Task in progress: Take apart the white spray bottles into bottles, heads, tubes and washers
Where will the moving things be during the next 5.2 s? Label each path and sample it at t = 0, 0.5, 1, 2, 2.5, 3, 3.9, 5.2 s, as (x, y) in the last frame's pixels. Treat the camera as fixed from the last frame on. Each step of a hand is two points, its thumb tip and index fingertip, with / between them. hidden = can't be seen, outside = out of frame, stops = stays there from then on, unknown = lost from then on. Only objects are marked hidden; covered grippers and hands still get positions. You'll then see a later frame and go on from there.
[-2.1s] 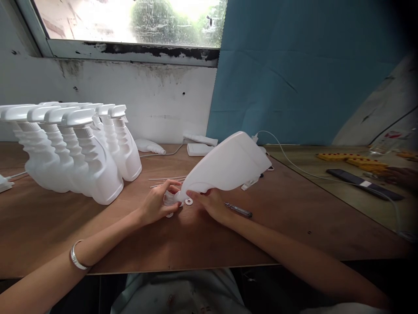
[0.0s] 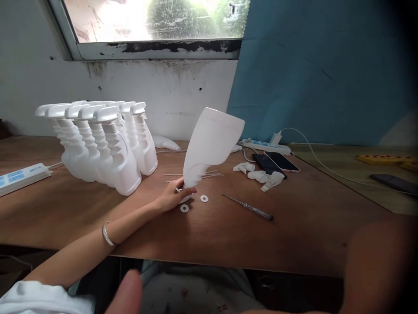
white plastic bottle: (209, 142) (212, 142) (205, 158) (225, 166) (216, 174) (225, 168) stops
white trigger spray head: (185, 194) (184, 195) (180, 188) (173, 176) (163, 170) (168, 174) (167, 171) (170, 177)
left hand: (197, 188)/(194, 188) (196, 189)/(195, 189) (193, 187)/(192, 182) (172, 180)/(182, 164) (171, 173)/(175, 159) (176, 161)/(178, 162) (181, 171)/(177, 165) (181, 169)/(179, 168)

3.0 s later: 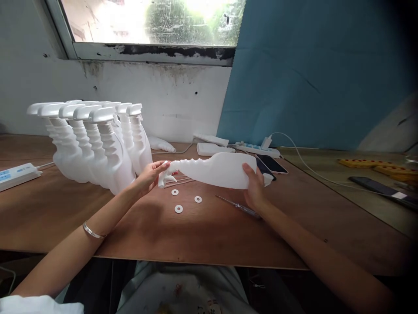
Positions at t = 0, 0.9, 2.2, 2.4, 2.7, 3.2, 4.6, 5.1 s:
white plastic bottle: (219, 170) (219, 170) (218, 173) (218, 173) (218, 174) (218, 174) (193, 214) (191, 221)
white trigger spray head: (164, 175) (163, 172) (166, 179) (166, 175) (166, 180) (166, 182) (155, 168) (153, 163)
left hand: (172, 162)/(173, 163) (176, 172)/(173, 166) (176, 170)/(175, 170) (180, 177)/(175, 171) (179, 173)/(174, 174) (180, 176)/(180, 176) (169, 164)/(167, 165) (168, 165)/(165, 168)
right hand: (244, 163)/(242, 162) (243, 166)/(243, 159) (240, 166)/(239, 164) (240, 166)/(239, 164) (238, 167)/(238, 164) (240, 167)/(239, 164) (214, 234)/(219, 219) (212, 257)/(215, 263)

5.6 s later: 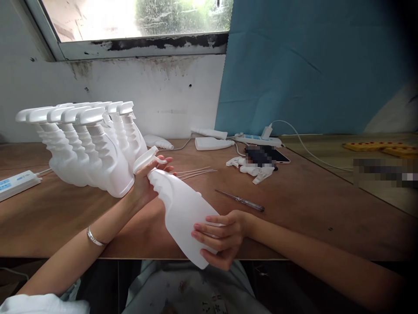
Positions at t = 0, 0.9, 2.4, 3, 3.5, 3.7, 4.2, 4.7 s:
white plastic bottle: (186, 216) (157, 153) (147, 148) (146, 151) stops
white trigger spray head: (146, 160) (154, 112) (139, 111) stops
white trigger spray head: (236, 162) (236, 162) (236, 162) (233, 162) (230, 160) (229, 158) (225, 159) (225, 160)
left hand: (162, 164)/(165, 163) (162, 164)/(147, 151) (152, 161)/(142, 149) (182, 198)/(182, 196) (174, 190)/(177, 190) (174, 189)/(176, 188) (174, 190)/(178, 192) (176, 189)/(182, 190)
right hand: (204, 251)/(201, 250) (206, 190)/(200, 177) (209, 173)/(207, 172) (235, 165)/(238, 160) (229, 163)/(235, 160) (229, 162)/(234, 164) (230, 164)/(226, 164) (232, 160)/(228, 159)

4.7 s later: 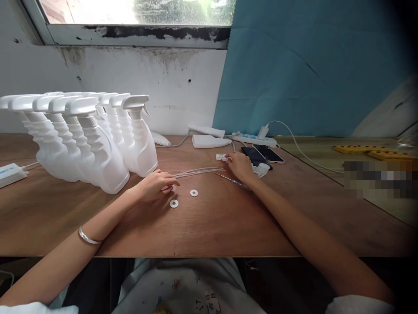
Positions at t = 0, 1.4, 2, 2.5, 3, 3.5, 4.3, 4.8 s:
white trigger spray head: (223, 158) (187, 194) (188, 188) stops
left hand: (172, 186)/(178, 187) (185, 190)/(180, 190) (184, 188)/(182, 182) (182, 192)/(180, 188) (183, 194)/(181, 191) (183, 192)/(181, 190) (184, 194)/(182, 188) (182, 191)/(184, 186)
right hand: (229, 158)/(225, 157) (183, 202)/(180, 191) (184, 193)/(180, 183) (188, 191)/(185, 188) (188, 193)/(184, 191) (188, 192)/(184, 191) (191, 184)/(188, 174) (211, 172)/(208, 175)

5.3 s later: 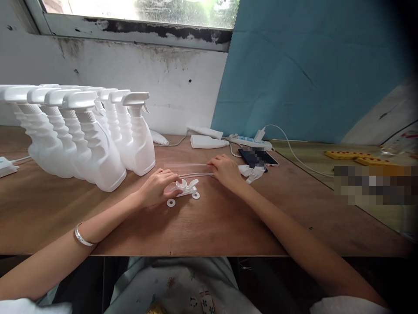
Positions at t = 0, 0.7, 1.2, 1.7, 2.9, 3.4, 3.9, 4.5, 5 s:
white plastic bottle: (158, 138) (158, 138) (158, 138) (158, 138) (158, 138) (158, 138) (178, 117) (219, 74) (219, 123)
white trigger spray head: (187, 188) (189, 188) (189, 188) (187, 189) (186, 186) (182, 175) (180, 179) (180, 184) (170, 170)
thin white dip tube: (193, 165) (218, 134) (213, 136) (186, 134) (190, 137) (181, 119) (182, 126) (186, 141) hidden
left hand: (182, 190)/(181, 185) (183, 191)/(181, 184) (184, 192)/(182, 185) (183, 191)/(182, 183) (183, 192)/(182, 183) (183, 181)/(181, 172) (180, 180)/(181, 176) (180, 183)/(181, 182) (170, 164)/(174, 168)
right hand: (210, 164)/(208, 167) (196, 164)/(197, 163) (194, 168)/(194, 166) (182, 178)/(184, 177) (187, 154)/(185, 153) (158, 137)/(159, 135) unknown

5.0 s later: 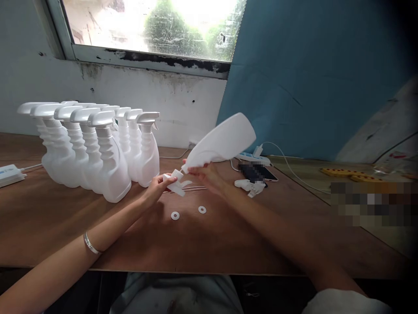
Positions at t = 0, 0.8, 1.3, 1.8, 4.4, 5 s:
white plastic bottle: (223, 142) (219, 167) (212, 173) (211, 167) (208, 167) (208, 173)
white trigger spray head: (176, 182) (163, 188) (159, 188) (158, 184) stops
left hand: (178, 177)/(180, 181) (173, 177)/(173, 180) (170, 175)/(170, 179) (169, 173)/(170, 176) (170, 174)/(169, 175) (174, 177)/(171, 174)
right hand: (189, 166)/(190, 159) (201, 188)/(205, 173) (227, 182)/(243, 161) (233, 172)/(233, 169) (232, 170)/(233, 169) (233, 165)/(234, 165)

